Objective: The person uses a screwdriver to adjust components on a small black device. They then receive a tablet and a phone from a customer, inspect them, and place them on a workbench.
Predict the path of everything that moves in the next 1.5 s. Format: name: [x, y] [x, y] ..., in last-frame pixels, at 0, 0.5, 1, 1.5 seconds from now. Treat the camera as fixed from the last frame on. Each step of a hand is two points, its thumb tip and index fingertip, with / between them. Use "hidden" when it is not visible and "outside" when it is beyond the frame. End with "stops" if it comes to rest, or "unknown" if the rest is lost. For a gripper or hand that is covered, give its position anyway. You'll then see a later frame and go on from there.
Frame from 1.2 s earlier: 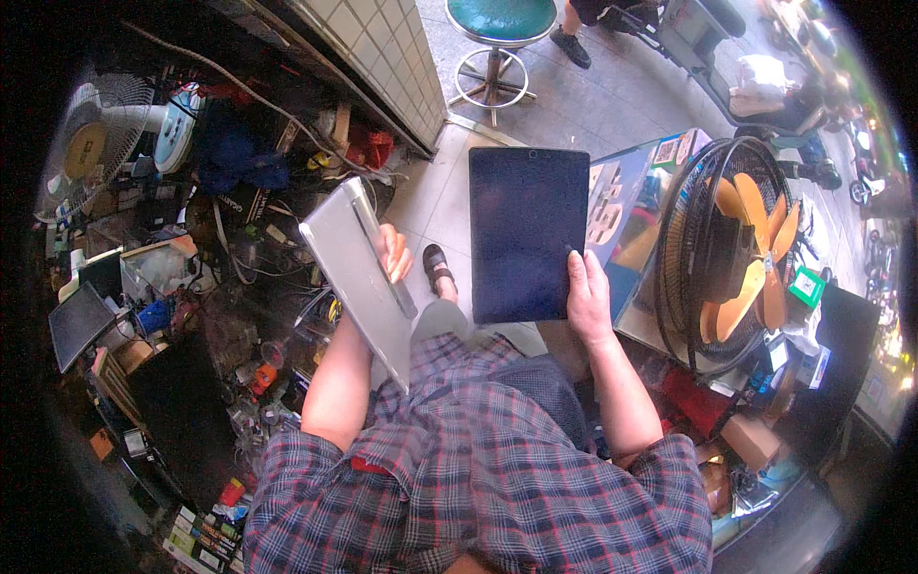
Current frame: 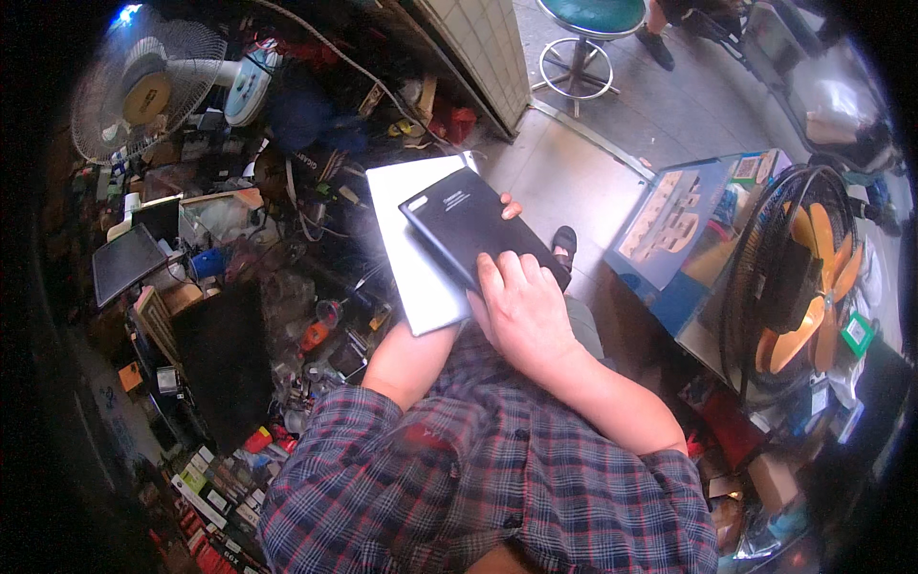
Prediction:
black tablet: [480, 232] [485, 255] [488, 247] [600, 229]
silver tablet: [413, 258] [415, 201] [422, 194] [449, 218]
left hand: [446, 198]/[481, 190] [458, 198]/[482, 204] [462, 187]/[485, 196] [457, 205]/[491, 209]
right hand: [485, 299]/[492, 265] [527, 343]/[511, 287] [526, 342]/[517, 286] [645, 290]/[633, 251]

